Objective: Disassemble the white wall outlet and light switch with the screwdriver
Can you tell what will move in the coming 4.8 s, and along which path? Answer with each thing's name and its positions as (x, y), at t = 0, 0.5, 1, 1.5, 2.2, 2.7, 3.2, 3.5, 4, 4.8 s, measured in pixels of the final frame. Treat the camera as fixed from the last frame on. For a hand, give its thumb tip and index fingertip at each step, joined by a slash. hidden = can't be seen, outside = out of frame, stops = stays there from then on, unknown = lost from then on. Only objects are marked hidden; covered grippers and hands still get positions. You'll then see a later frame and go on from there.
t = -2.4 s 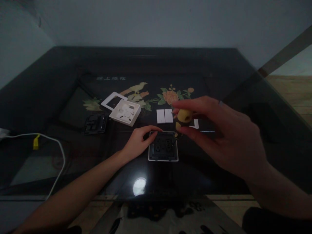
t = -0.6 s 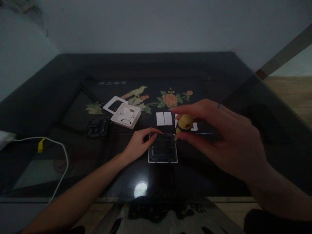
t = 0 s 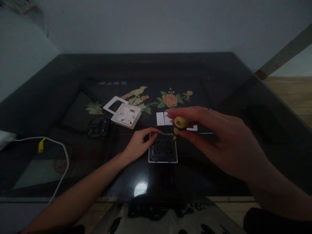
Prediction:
right hand: (182, 129)/(165, 116) (182, 131)/(165, 120) (181, 131)/(167, 117) (183, 130)/(167, 118) (177, 132)/(172, 122) (175, 130)/(172, 118) (177, 129)/(173, 118) (178, 134)/(169, 119) (177, 134)/(166, 119) (180, 128)/(169, 115)

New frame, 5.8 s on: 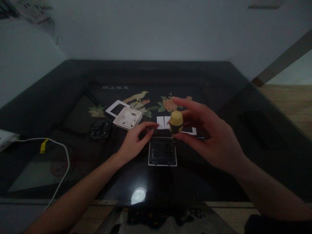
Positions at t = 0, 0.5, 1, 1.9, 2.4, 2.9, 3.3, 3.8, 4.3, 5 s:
yellow and black screwdriver: (175, 125) (164, 129) (132, 124) (136, 126) (151, 131) (149, 131) (150, 125) (153, 129) (148, 128) (150, 128)
left hand: (153, 131)/(158, 125) (163, 130)/(164, 109) (127, 119)/(120, 106) (134, 127)/(127, 113) (149, 134)/(152, 123) (149, 139)/(159, 131) (158, 134)/(166, 119) (161, 139)/(170, 122) (158, 137)/(163, 124) (151, 135)/(167, 116)
right hand: (175, 134)/(168, 104) (162, 140)/(177, 120) (170, 177)/(165, 142) (169, 167)/(164, 142) stops

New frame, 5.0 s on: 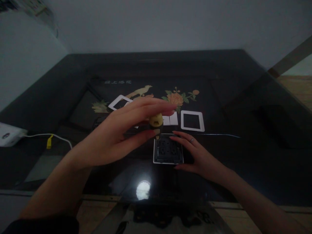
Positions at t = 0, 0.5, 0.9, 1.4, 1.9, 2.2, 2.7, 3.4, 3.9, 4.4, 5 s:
left hand: (157, 133)/(177, 111) (159, 132)/(181, 121) (162, 139)/(181, 115) (159, 134)/(174, 118) (159, 135)/(175, 120) (153, 132)/(168, 111) (157, 133)/(169, 111) (158, 134)/(175, 115) (158, 134)/(172, 114) (158, 138)/(170, 116) (154, 135)/(176, 113)

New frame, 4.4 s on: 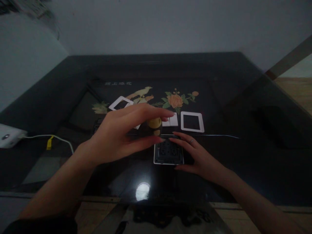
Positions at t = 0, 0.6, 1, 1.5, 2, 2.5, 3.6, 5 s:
left hand: (159, 138)/(171, 117) (155, 135)/(177, 114) (160, 137)/(179, 126) (161, 139)/(179, 127) (161, 137)/(172, 126) (161, 138)/(174, 128) (158, 138)/(182, 113) (162, 145)/(180, 121)

